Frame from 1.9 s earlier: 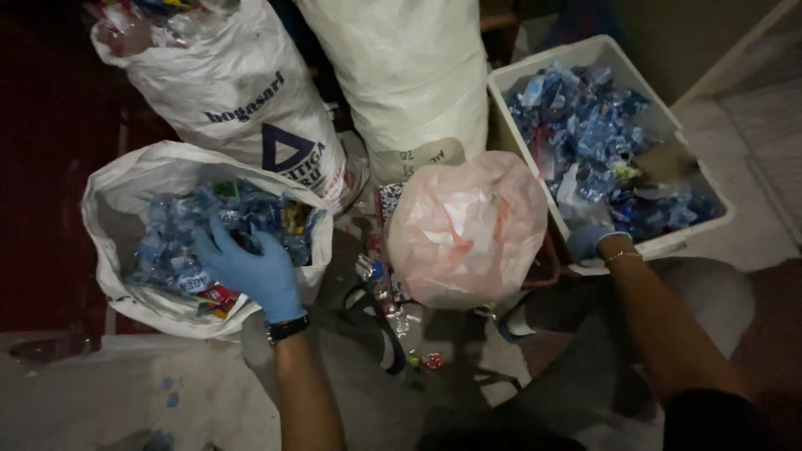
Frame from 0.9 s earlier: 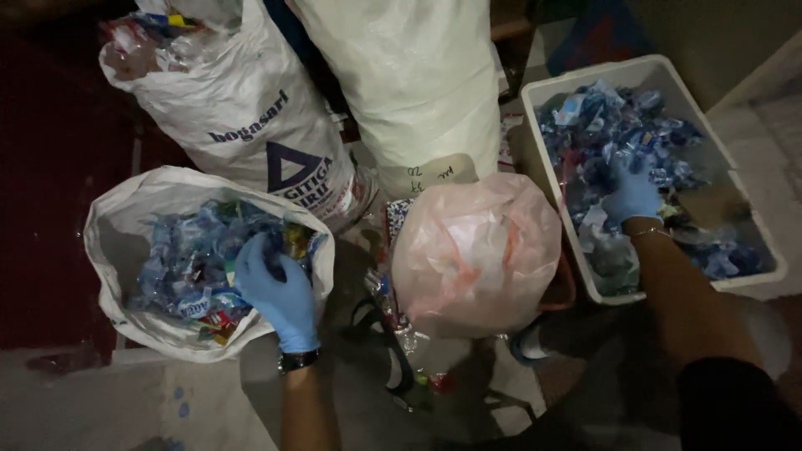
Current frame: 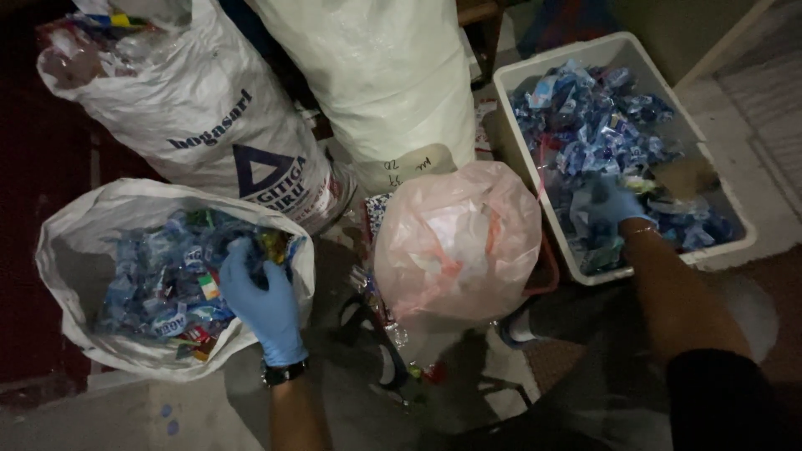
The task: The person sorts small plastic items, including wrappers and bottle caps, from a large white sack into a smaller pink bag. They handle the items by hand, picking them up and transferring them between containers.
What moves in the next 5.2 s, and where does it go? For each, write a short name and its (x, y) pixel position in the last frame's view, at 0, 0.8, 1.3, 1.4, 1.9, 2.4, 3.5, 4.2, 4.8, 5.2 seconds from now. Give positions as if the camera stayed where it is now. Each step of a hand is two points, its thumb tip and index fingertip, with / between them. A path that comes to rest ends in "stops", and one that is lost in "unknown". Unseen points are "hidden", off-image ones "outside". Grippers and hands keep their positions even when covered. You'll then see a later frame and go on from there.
green Mizone bottle label: hidden hidden hidden hidden (577, 243) (577, 243) (570, 233) (552, 174) (465, 218) (443, 249)
pale blue plastic bottle label: hidden hidden hidden hidden (522, 167) (420, 247) hidden hidden hidden hidden
left hand: (268, 263)/(247, 243) (269, 260)/(250, 239) (270, 258)/(255, 237) (274, 256)/(260, 235) (386, 265)/(381, 243) (384, 264)/(389, 253) (243, 259)/(227, 235) (368, 255)/(373, 231) (401, 263)/(395, 235) (419, 267)/(424, 247)
right hand: (582, 202)/(603, 181) (598, 192)/(602, 190) (603, 212)/(604, 216) (600, 195)/(604, 199) (555, 145)/(560, 139) (450, 229)/(448, 219) (569, 215)/(575, 211) (562, 174)/(567, 165) (466, 219)/(471, 221) (447, 251)/(449, 254)

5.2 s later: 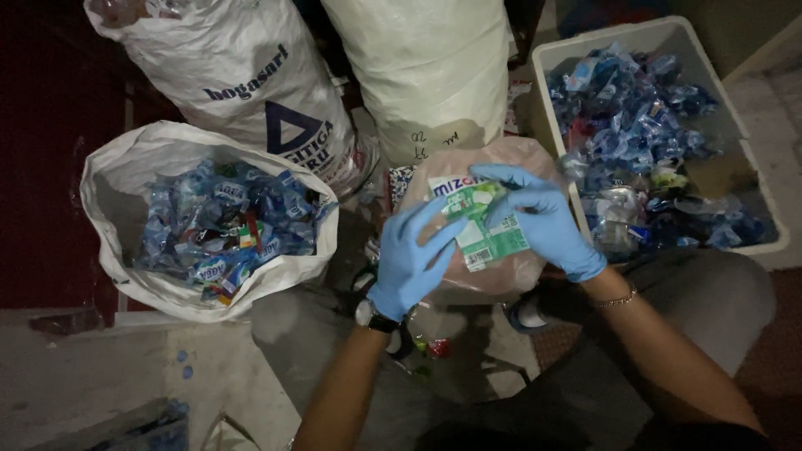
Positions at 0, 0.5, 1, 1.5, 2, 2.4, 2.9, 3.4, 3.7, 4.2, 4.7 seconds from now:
green Mizone bottle label: (479, 219) (462, 233) (457, 237) (457, 234) (449, 227) (457, 235) (450, 228) (410, 195) (236, 190) (244, 220) (244, 220)
left hand: (452, 236)/(460, 215) (431, 228)/(410, 185) (437, 227)/(429, 204) (442, 227)/(430, 203) (432, 224)/(429, 216) (443, 234)/(438, 209) (441, 227)/(440, 213) (390, 212)/(385, 211) (230, 208)/(224, 190) (314, 227)/(311, 204) (402, 229)/(420, 219)
right hand: (484, 219)/(486, 223) (472, 225)/(469, 237) (468, 233)/(459, 200) (461, 218)/(458, 204) (463, 232)/(456, 208) (467, 220)/(455, 229) (467, 219)/(457, 207) (476, 202)/(461, 189) (498, 185)/(487, 176) (670, 137)/(666, 129) (584, 222)/(588, 206)

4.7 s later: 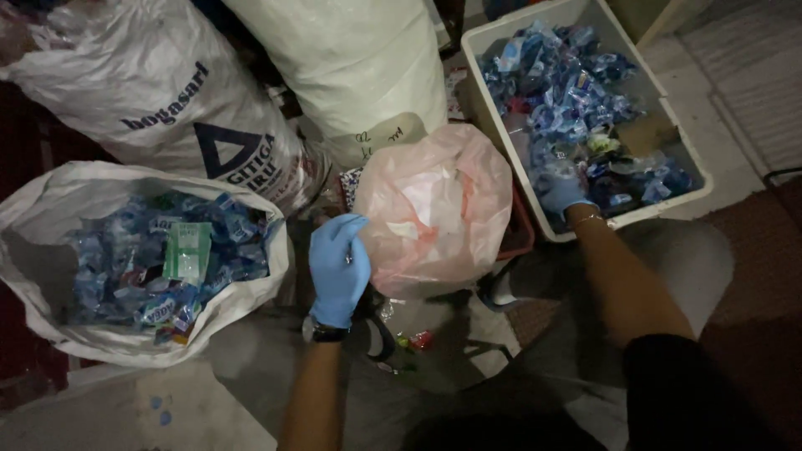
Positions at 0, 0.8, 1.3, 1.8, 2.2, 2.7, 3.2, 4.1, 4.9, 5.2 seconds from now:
dark brown and gold wrapper: hidden hidden (525, 99) (404, 212) (378, 210) (390, 205) (393, 203) (395, 208) (387, 211) (368, 214)
left hand: (353, 234)/(369, 221) (370, 231)/(383, 221) (388, 242)/(394, 217) (396, 234)/(385, 223) (382, 230)/(370, 224) (397, 239)/(381, 238) (382, 236)/(382, 235) (380, 229)/(376, 215) (394, 238)/(393, 210) (358, 227)/(364, 217)
right hand: (537, 193)/(539, 176) (539, 158)/(547, 138) (560, 113)/(540, 102) (410, 222)/(406, 203) (393, 238)/(382, 203) (400, 208)/(391, 206) (409, 202)/(405, 194) (404, 209)/(405, 198) (398, 215)/(388, 187) (399, 211)/(387, 191)

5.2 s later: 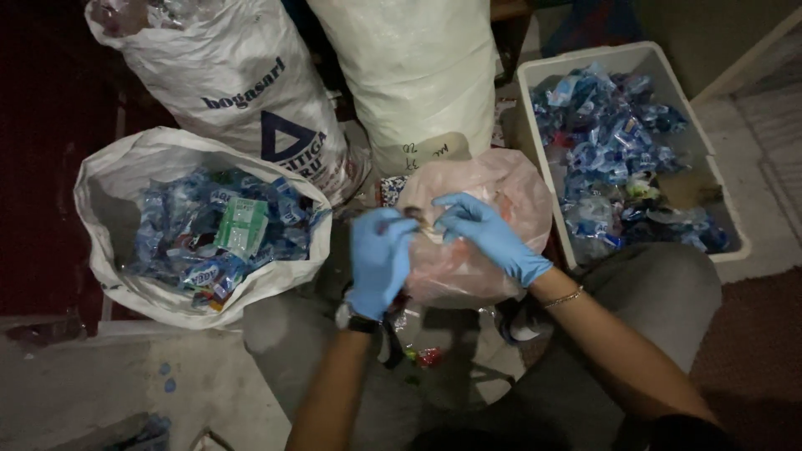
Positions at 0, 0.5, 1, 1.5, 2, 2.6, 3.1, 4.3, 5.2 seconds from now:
green Mizone bottle label: (242, 227) (261, 234) (262, 237) stops
crumpled blue plastic label: hidden hidden hidden hidden (548, 168) (424, 234) hidden hidden hidden
left hand: (405, 229)/(413, 219) (256, 253)/(258, 251) (261, 211)/(239, 191) (391, 229)/(404, 214) (418, 239)/(424, 222) (449, 244)/(420, 211) (256, 227)/(244, 202) (391, 229)/(401, 202) (461, 250)/(437, 198)
right hand: (445, 220)/(436, 200) (606, 133)/(603, 132) (586, 208)/(593, 208) (576, 238)/(577, 241) (578, 163)/(582, 158) (449, 237)/(459, 230) (576, 168)/(578, 162) (596, 180)/(600, 179) (494, 183)/(493, 183)

